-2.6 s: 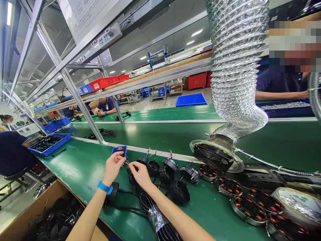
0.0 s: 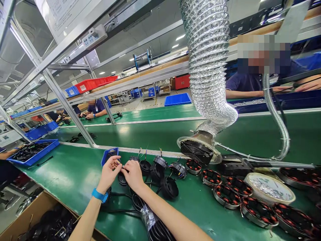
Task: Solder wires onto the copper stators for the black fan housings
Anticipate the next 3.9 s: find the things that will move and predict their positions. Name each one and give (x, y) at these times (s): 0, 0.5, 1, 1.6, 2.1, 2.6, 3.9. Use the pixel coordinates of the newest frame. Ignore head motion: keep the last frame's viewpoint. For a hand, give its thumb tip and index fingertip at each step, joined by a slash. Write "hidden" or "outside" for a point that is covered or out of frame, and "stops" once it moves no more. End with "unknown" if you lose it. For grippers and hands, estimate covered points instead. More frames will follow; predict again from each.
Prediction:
black fan housing with cable: (123, 177) (125, 170) (120, 178) (110, 195) stops
black fan housing with cable: (107, 193) (104, 195) (118, 186) (120, 180) (120, 180) (121, 178) (122, 174)
left hand: (122, 164)/(120, 157) (108, 191)/(105, 185) (121, 199)/(129, 192) (112, 156)/(112, 156) (114, 158)/(112, 157) (110, 155)/(110, 156) (110, 155)/(109, 156)
right hand: (120, 169)/(122, 171) (136, 156)/(139, 161) (111, 177)/(107, 174) (112, 173)/(112, 181) (111, 174)/(110, 183) (113, 173)/(110, 178) (120, 167)/(118, 170)

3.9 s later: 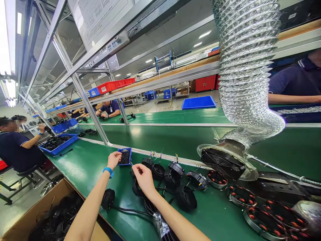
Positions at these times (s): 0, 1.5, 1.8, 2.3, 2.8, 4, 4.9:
left hand: (123, 154)/(122, 154) (125, 164)/(124, 159) (124, 165)/(124, 159) (125, 165)/(124, 160) (124, 167)/(126, 161) (126, 163)/(123, 159) (128, 160)/(126, 158)

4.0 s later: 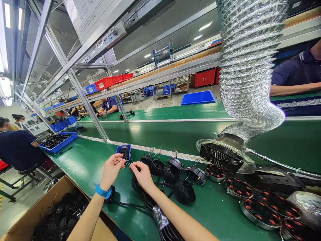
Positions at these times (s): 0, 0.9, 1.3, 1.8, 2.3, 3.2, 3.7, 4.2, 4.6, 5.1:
left hand: (126, 160)/(123, 156) (128, 157)/(126, 155) (127, 157)/(125, 155) (127, 157)/(125, 156) (128, 157)/(126, 156) (128, 164)/(130, 163) (127, 164)/(127, 154) (130, 164)/(128, 155) (111, 170)/(111, 165) (110, 194)/(110, 182)
right hand: (131, 165)/(129, 169) (130, 166)/(128, 170) (130, 166)/(128, 170) (130, 166)/(128, 170) (130, 166)/(128, 171) (130, 166)/(128, 166) (130, 170)/(127, 160) (130, 170)/(127, 159) (139, 161)/(139, 149) (133, 170)/(131, 155)

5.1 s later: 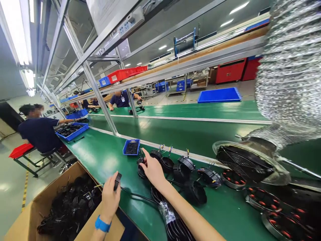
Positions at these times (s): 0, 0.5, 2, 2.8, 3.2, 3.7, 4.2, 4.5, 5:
black fan housing with cable: (116, 182) (133, 174) (131, 176) stops
left hand: (118, 183)/(119, 172) (138, 184)/(145, 176) (136, 147)/(134, 146) (132, 143)/(131, 144) stops
right hand: (141, 164)/(141, 149) (135, 161)/(130, 158) (140, 156)/(140, 156) (140, 158)/(138, 159) stops

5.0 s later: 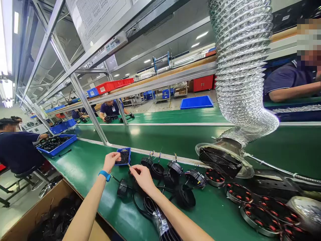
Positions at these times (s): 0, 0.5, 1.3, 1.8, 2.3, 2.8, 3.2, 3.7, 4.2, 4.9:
left hand: (122, 153)/(121, 155) (122, 168)/(121, 168) (122, 167)/(121, 167) (123, 168)/(121, 168) (121, 170)/(120, 171) (125, 174)/(123, 175) (120, 168)/(118, 165) (121, 169)/(120, 165) (122, 169)/(120, 164) (123, 175)/(122, 168)
right hand: (131, 168)/(129, 172) (129, 170)/(126, 174) (128, 171)/(126, 175) (128, 172)/(126, 176) (128, 173)/(125, 176) (128, 173)/(125, 178) (128, 171)/(127, 178) (128, 172)/(126, 179) (127, 173)/(126, 179) (125, 175)/(126, 182)

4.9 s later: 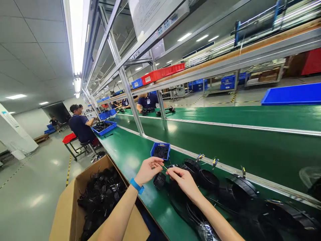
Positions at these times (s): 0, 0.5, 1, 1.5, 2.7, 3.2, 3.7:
left hand: (165, 168)/(164, 162) (162, 165)/(161, 159) (161, 165)/(160, 159) (166, 168)/(164, 164) (172, 168)/(171, 167) (173, 168)/(173, 175) (169, 157)/(154, 147)
right hand: (168, 170)/(167, 177) (168, 171)/(166, 177) (168, 171)/(166, 177) (166, 174)/(164, 178) (169, 170)/(167, 174) (170, 170)/(167, 174) (172, 171)/(168, 169)

